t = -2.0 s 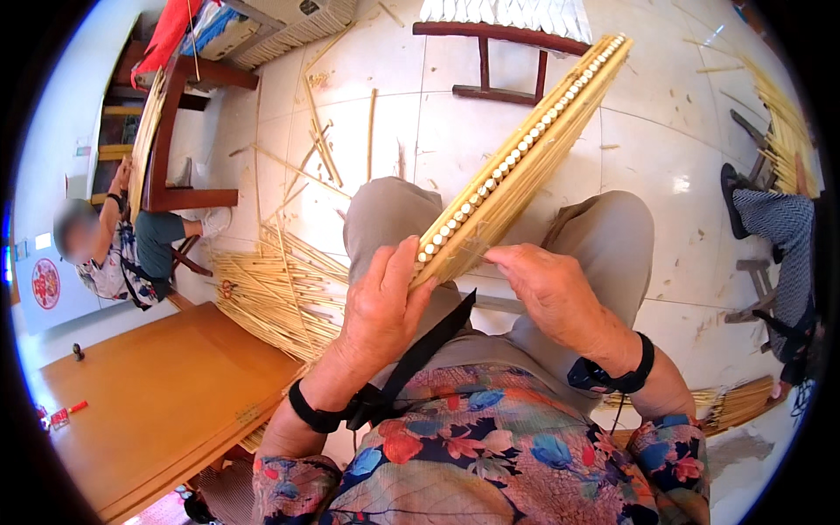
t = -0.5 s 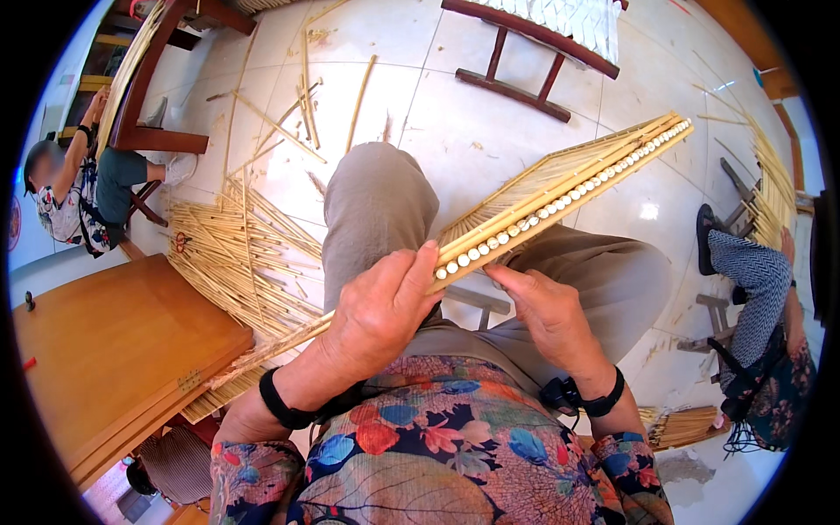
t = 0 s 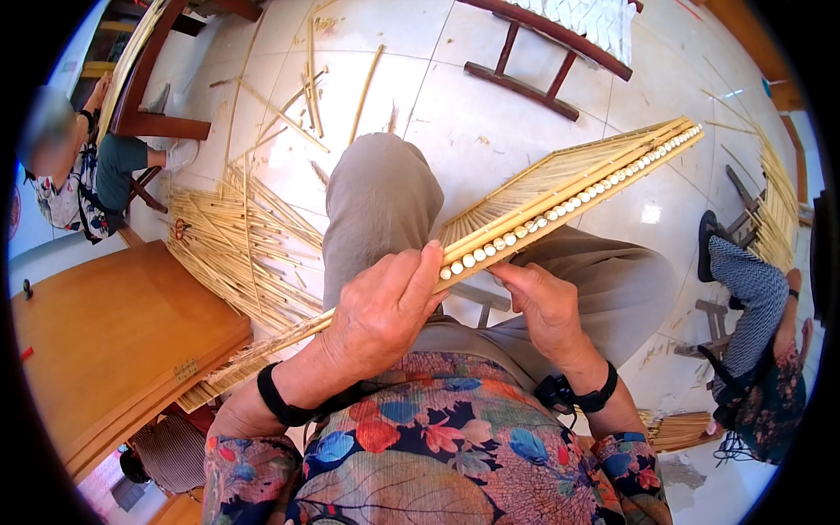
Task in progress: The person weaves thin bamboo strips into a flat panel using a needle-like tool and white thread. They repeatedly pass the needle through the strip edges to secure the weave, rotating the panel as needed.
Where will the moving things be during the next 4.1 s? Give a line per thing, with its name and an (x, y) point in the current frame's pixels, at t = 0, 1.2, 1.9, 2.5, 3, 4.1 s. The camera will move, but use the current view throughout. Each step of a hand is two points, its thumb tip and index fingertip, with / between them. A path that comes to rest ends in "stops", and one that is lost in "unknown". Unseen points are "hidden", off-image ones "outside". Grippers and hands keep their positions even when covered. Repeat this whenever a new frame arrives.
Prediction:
metal needle with white thread: (488, 269) (491, 275) hidden hidden (507, 282) (507, 273)
left hand: (433, 294)/(437, 243) (435, 298)/(439, 246) (439, 301)/(444, 248) (438, 306)/(446, 253) (453, 308)/(460, 249) (457, 300)/(464, 248)
right hand: (506, 292)/(490, 264) (496, 282)/(488, 265) (496, 284)/(488, 264) (490, 284)/(486, 264) (510, 283)/(511, 275) (514, 271)/(508, 270)

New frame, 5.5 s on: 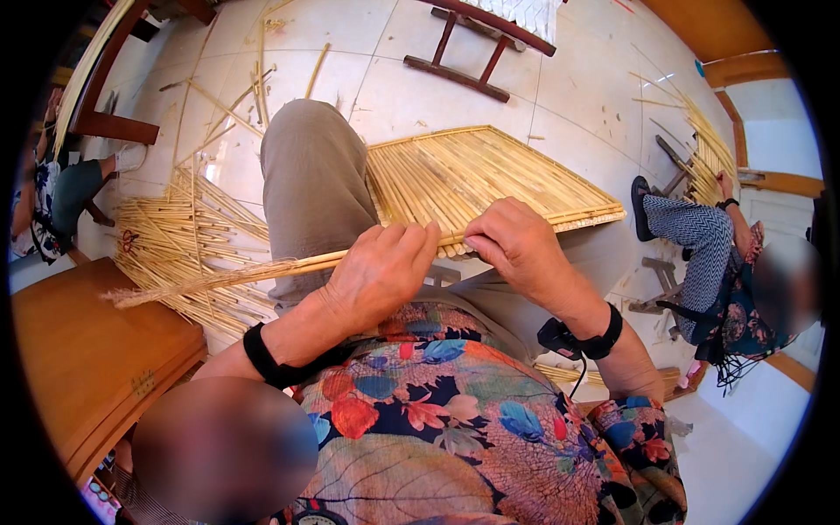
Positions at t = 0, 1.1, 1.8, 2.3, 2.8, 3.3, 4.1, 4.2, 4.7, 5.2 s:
woven bamboo strip panel: (475, 184) (462, 161) (460, 163) (453, 167) (453, 163) (461, 163) (461, 149) (462, 149) (466, 148) (526, 176)
metal needle with white thread: (463, 240) (494, 169) (454, 216) (476, 132) (491, 118) (453, 207) (433, 165) (421, 166) (485, 164) (476, 199)
left hand: (413, 265)/(434, 222) (413, 250)/(426, 210) (421, 249)/(433, 216) (420, 245)/(435, 213) (405, 227)/(417, 207) (412, 238)/(411, 222) (420, 241)/(438, 208) (420, 244)/(435, 216) (423, 223)/(444, 190) (410, 244)/(463, 201)
right hand: (469, 244)/(475, 235) (499, 174)/(499, 169) (461, 225)/(467, 222) (479, 115)/(473, 138) (495, 135)/(489, 112) (464, 206)/(462, 196) (442, 157)/(425, 163) (427, 159)/(410, 167) (514, 143)/(490, 141) (530, 275)/(518, 264)

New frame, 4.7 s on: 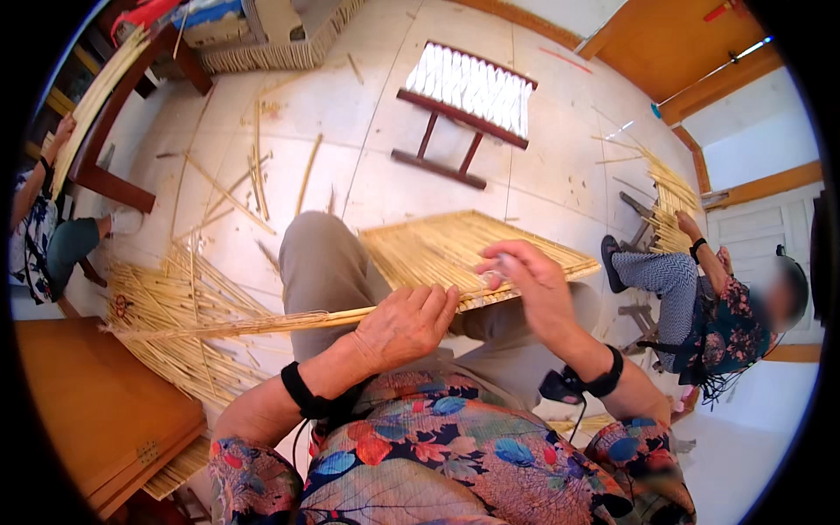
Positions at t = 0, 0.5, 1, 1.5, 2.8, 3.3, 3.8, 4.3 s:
woven bamboo strip panel: (462, 255) (518, 291) (528, 192) (490, 203) stops
metal needle with white thread: (482, 272) (474, 299) (466, 322) (460, 341) (467, 329) (562, 320) (465, 309) (463, 313)
left hand: (429, 320)/(446, 292) (435, 348)/(475, 315) (432, 286)/(468, 255) (416, 316)/(428, 290) (420, 323)/(434, 295) (416, 320)/(433, 294) (413, 321)/(427, 284) (414, 330)/(431, 292)
right hand: (505, 254)/(484, 251) (521, 354)/(510, 346) (490, 268)/(486, 242) (473, 347)/(459, 343) (476, 339)/(474, 329) (569, 315)/(577, 306) (476, 319)/(471, 310) (474, 335)/(468, 317)

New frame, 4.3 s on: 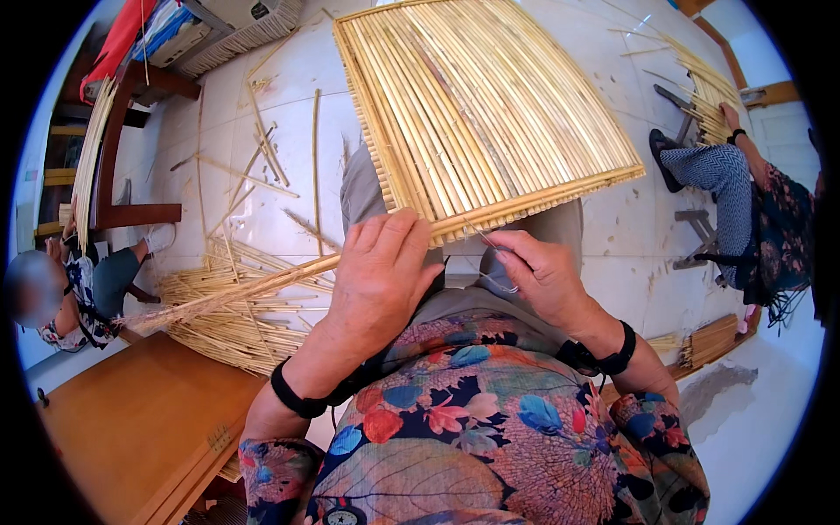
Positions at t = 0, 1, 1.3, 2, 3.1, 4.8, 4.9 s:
woven bamboo strip panel: (475, 108) (484, 113) (482, 111) (478, 104) (474, 104) (452, 93) (450, 93)
metal needle with white thread: (482, 236) (473, 240) (473, 239) (475, 243) (477, 240) (458, 198) (455, 198)
left hand: (424, 265)/(430, 220) (424, 254)/(436, 219) (424, 255)/(436, 220) (430, 259)/(440, 219) (435, 261)/(445, 220) (447, 251)/(450, 222) (446, 252)/(450, 223)
right hand: (499, 260)/(488, 240) (497, 270)/(483, 247) (498, 269)/(481, 249) (495, 264)/(482, 245) (489, 247)/(481, 244) (464, 209)/(477, 202) (462, 208)/(477, 202)

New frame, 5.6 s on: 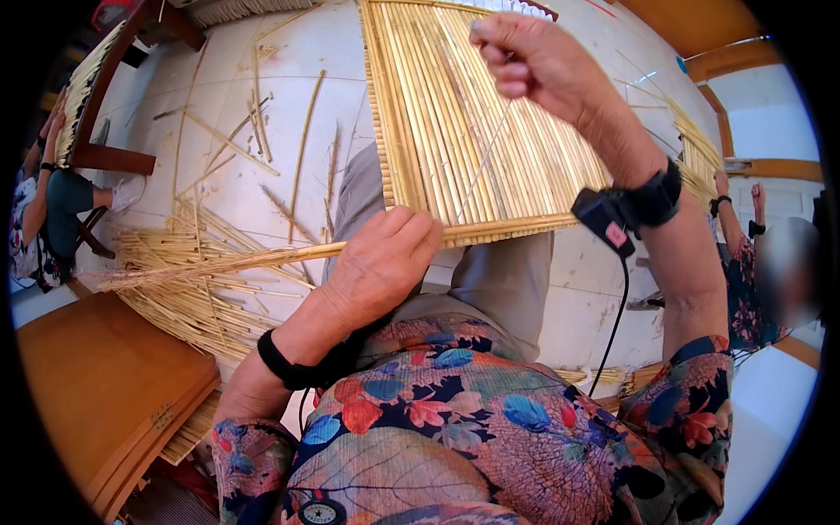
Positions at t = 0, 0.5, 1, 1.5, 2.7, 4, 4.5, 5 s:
woven bamboo strip panel: (479, 125) (476, 120) (475, 124) (472, 122) (472, 155) stops
metal needle with white thread: (472, 31) (478, 25) (435, 30) (434, 28) (479, 239) (473, 249) (470, 250) (484, 237)
left hand: (418, 256)/(434, 227) (424, 258)/(435, 227) (439, 259)/(451, 231) (438, 263)/(450, 229) (402, 277)/(412, 251) (403, 285)/(413, 257) stops
right hand: (472, 25)/(466, 47) (476, 20)/(471, 39) (430, 28)/(431, 39) (439, 28)/(439, 43) (501, 246)/(494, 233) (499, 259)/(487, 244) (505, 256)/(481, 244) (509, 235)/(493, 229)

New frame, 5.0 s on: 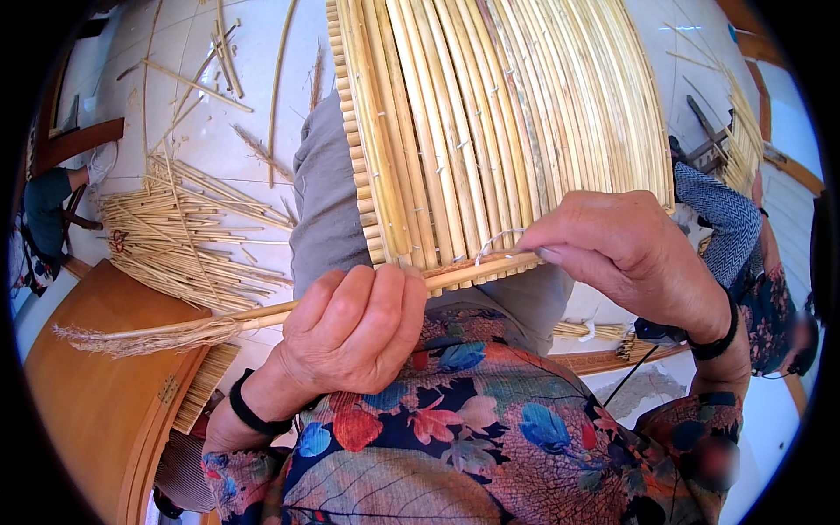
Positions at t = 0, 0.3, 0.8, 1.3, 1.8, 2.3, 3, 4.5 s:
woven bamboo strip panel: (501, 118) (503, 117) (503, 113) (499, 120) (501, 119) (501, 117) (516, 100) (531, 489)
metal needle with white thread: (512, 251) (702, 131) (523, 254) (489, 264) (492, 263) (495, 263) (491, 261) (562, 402)
left hand: (398, 302)/(409, 274) (400, 302)/(410, 273) (403, 300)/(414, 272) (402, 304)/(415, 278) (405, 303)/(418, 277) (407, 304)/(419, 277) (412, 295)/(422, 267) (374, 443)/(349, 478)
right hand: (548, 254)/(527, 242) (703, 149)/(678, 155) (563, 264)/(557, 249) (541, 278)/(519, 261) (546, 268)/(514, 254) (544, 264)/(510, 252) (549, 274)/(518, 263) (718, 372)/(659, 428)

